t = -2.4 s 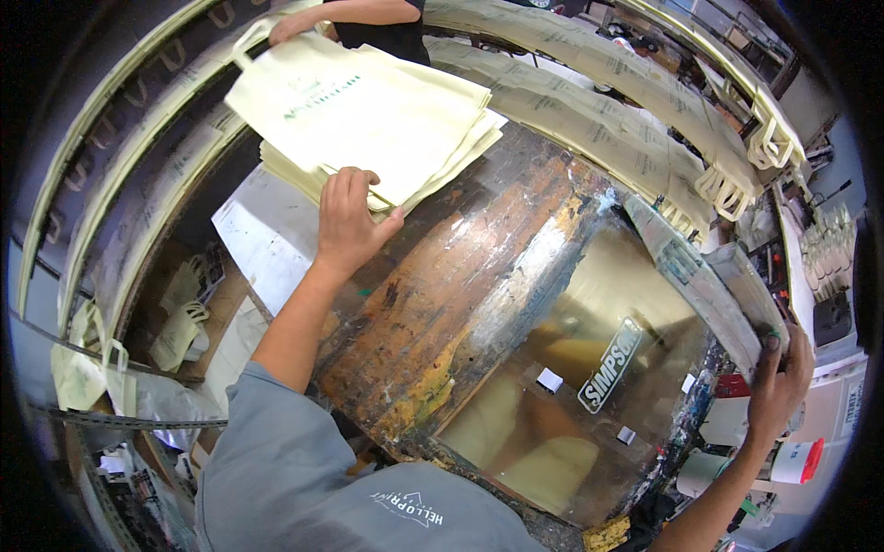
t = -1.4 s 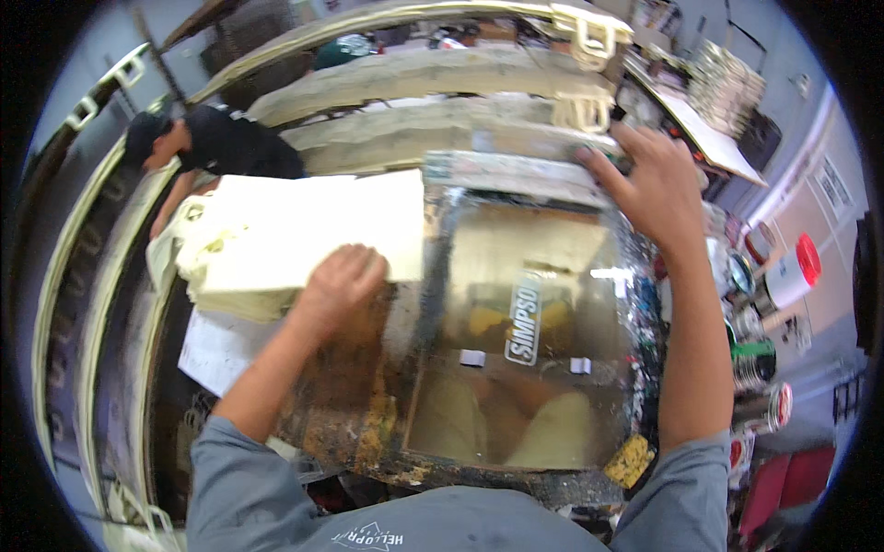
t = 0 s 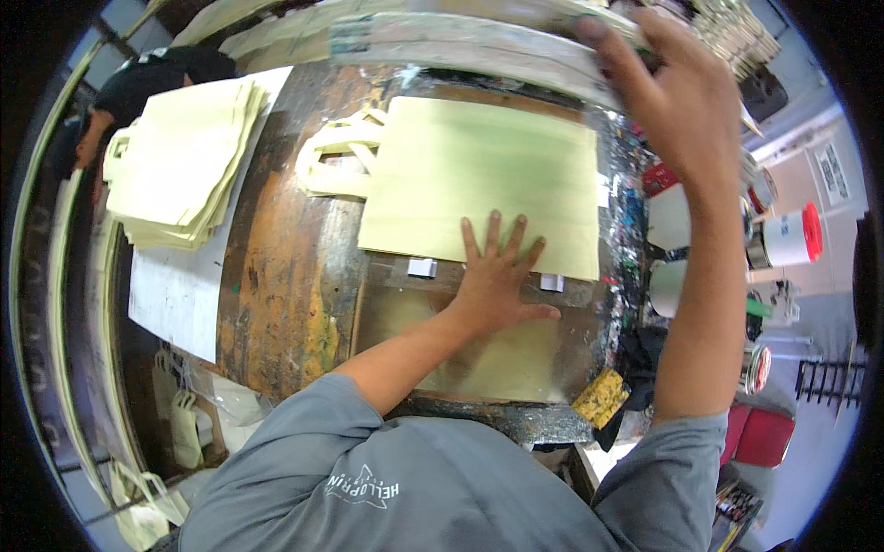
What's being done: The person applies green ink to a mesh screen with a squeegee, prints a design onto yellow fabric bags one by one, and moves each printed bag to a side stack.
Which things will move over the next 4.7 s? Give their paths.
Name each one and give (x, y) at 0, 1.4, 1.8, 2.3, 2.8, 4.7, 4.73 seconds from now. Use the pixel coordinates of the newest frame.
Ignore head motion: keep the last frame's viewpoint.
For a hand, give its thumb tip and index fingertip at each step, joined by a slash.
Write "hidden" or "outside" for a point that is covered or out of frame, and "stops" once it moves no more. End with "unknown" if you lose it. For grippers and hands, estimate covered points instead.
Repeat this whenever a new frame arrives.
screen printing frame with green mesh: (477, 55) (505, 187) (501, 179) (501, 179) (506, 181) (572, 61) (569, 61)
wooden squeegee: (532, 11) (504, 92) (501, 91) (492, 222) (498, 270) hidden hidden
yellow fabric tote bag: (481, 186) (389, 160) stops
left hand: (554, 318)/(542, 239) (414, 306)/(367, 237) (489, 95)/(458, 73) (477, 232)/(434, 215) (405, 296)/(375, 248) (531, 312)/(528, 235) (531, 312)/(528, 236)
right hand: (566, 9)/(622, 64) (531, 117)/(530, 82) (530, 110)/(531, 82) (536, 240)/(531, 214) (503, 302)/(529, 267) outside/(641, 56) outside/(635, 55)

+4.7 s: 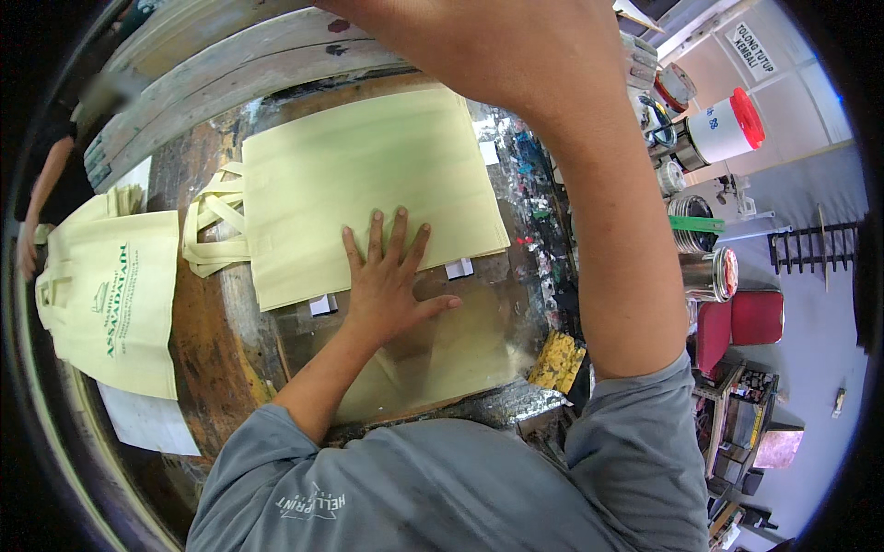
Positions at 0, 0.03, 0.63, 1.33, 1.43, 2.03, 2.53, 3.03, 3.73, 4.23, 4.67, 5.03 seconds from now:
screen printing frame with green mesh: (325, 55) (320, 57) (367, 193) (386, 184) (384, 184) (372, 188) (372, 188) (371, 190) (304, 119) (348, 89) (335, 67) (264, 74)
wooden squeegee: hidden hidden (356, 160) (363, 95) (362, 79) (351, 80) (380, 210) (394, 283) (295, 33) (354, 8) outside (301, 4)
yellow fabric tote bag: (370, 193) (371, 194) (239, 223) (239, 223) (239, 223) (239, 223) (239, 223) (239, 223) (370, 191) (245, 204) (129, 291) (128, 313)
yellow fabric tote bag: hidden hidden hidden hidden hidden hidden hidden hidden hidden (373, 210) (373, 210) (355, 195)
left hand: (455, 303)/(425, 226) (455, 304)/(425, 227) (318, 302)/(267, 251) (347, 337)/(273, 285) (339, 338)/(264, 288) (334, 88)/(298, 91) (357, 230)/(313, 227) (332, 326)/(275, 288) (278, 265)/(254, 267) (94, 201)/(97, 202) (47, 313)/(32, 307) (459, 319)/(437, 248)
right hand: outside outside (429, 181)/(426, 119) (392, 113)/(391, 84) (391, 94)/(389, 63) (382, 88)/(373, 60) (419, 216)/(404, 186) (442, 284)/(410, 261) (319, 44)/(430, 22) (343, 18)/outside outside outside

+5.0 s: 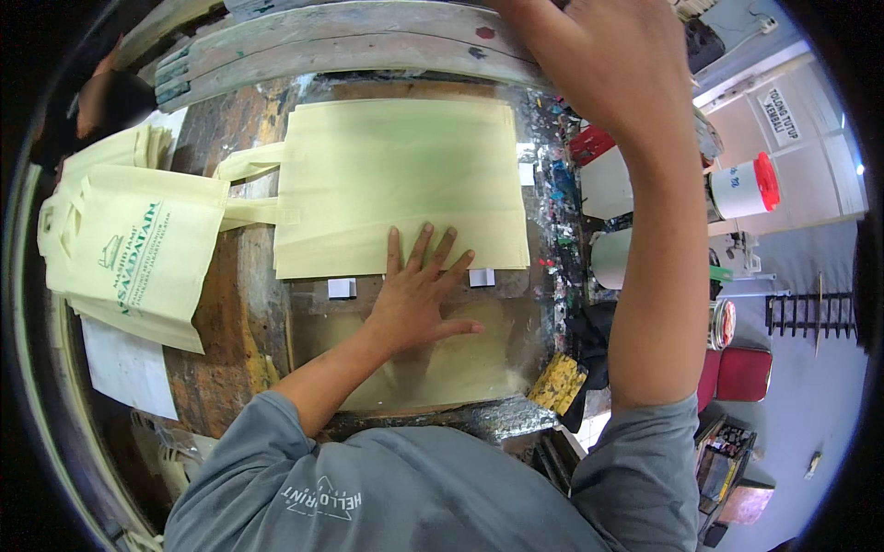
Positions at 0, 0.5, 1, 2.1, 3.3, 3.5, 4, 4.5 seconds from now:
screen printing frame with green mesh: (373, 41) (372, 84) (417, 171) (423, 194) (355, 135) (356, 106) (421, 44) (440, 46)
wooden squeegee: outside (394, 5) (425, 244) (409, 109) (388, 72) (392, 30) outside outside
yellow fabric tote bag: (401, 186) (388, 197) (388, 197) (388, 197) (388, 197) (389, 202) (291, 190) (146, 205)
left hand: (474, 326)/(464, 254) (377, 233)/(327, 164) (359, 313)/(301, 255) (398, 116)/(356, 110) (305, 245)/(253, 225) (300, 249)/(275, 250) (170, 127)/(169, 127) (74, 226)/(50, 219)
right hand: outside/(514, 3) (458, 47)/(520, 24) (468, 270)/(466, 224) (445, 128)/(439, 97) (465, 87)/(534, 67) (460, 37)/(540, 40) outside/(539, 8) outside/(543, 0)

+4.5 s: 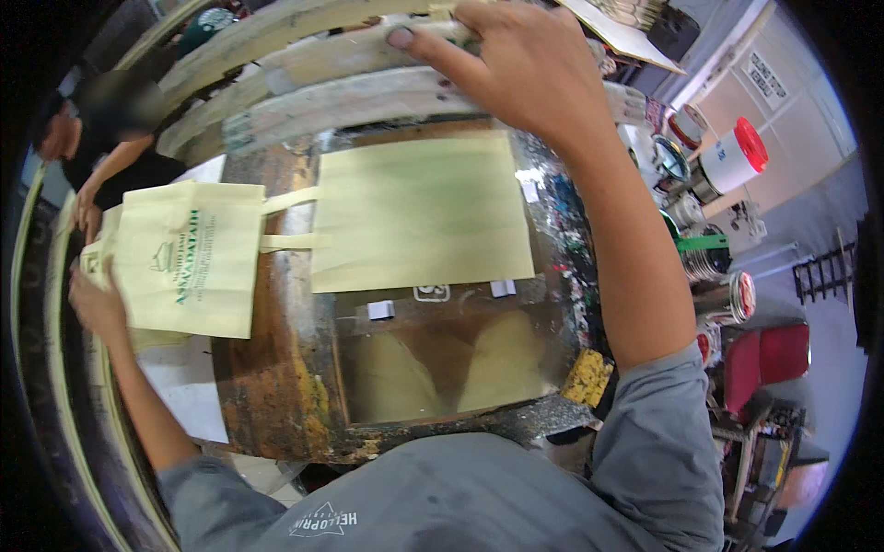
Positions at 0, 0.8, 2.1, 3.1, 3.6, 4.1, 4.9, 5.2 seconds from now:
screen printing frame with green mesh: (414, 101) (400, 157) (432, 215) (428, 215) (385, 171) (367, 129) (372, 134) (390, 123)
wooden squeegee: (407, 52) (407, 100) (413, 123) (445, 294) (395, 118) (400, 69) (416, 79) (428, 72)
yellow fabric tote bag: (186, 259) (159, 274) hidden hidden hidden hidden hidden hidden
yellow fabric tote bag: (421, 210) (421, 210) (421, 210) (421, 210) (421, 210) (397, 216) (109, 260) (108, 259)
left hand: (116, 278)/(90, 272) (370, 260)/(311, 214) (392, 164)/(351, 115) (380, 335)/(333, 289) (334, 261)/(282, 241) (319, 231)/(299, 210) (97, 327)/(83, 332) (166, 307)/(151, 305)
right hand: (405, 42)/(483, 43) (414, 127)/(473, 96) (434, 134)/(425, 104) (455, 315)/(470, 282) (431, 126)/(490, 99) (441, 67)/(488, 37) (472, 68)/(508, 53) (475, 69)/(511, 54)

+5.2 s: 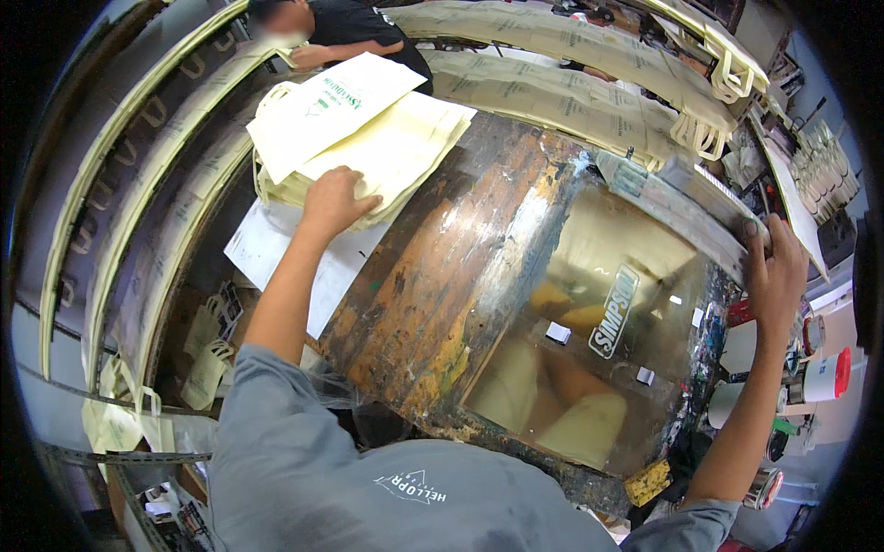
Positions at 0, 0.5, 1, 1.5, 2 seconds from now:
screen printing frame with green mesh: (677, 214) (678, 219) (705, 236) (714, 231) (665, 277)
wooden squeegee: (718, 200) (710, 195) (728, 204) (727, 196) (671, 248)
yellow fabric tote bag: (391, 149) (427, 150) (578, 265) (626, 289) (624, 330)
left hand: (370, 191)/(353, 178) (447, 196)/(445, 191) (610, 383)/(629, 323) (632, 431)/(659, 368) (609, 289)/(586, 238)
right hand: (748, 225)/(765, 225) (735, 219)/(755, 230) (729, 206)/(746, 226) (736, 192)/(755, 237) (691, 277)/(719, 255)

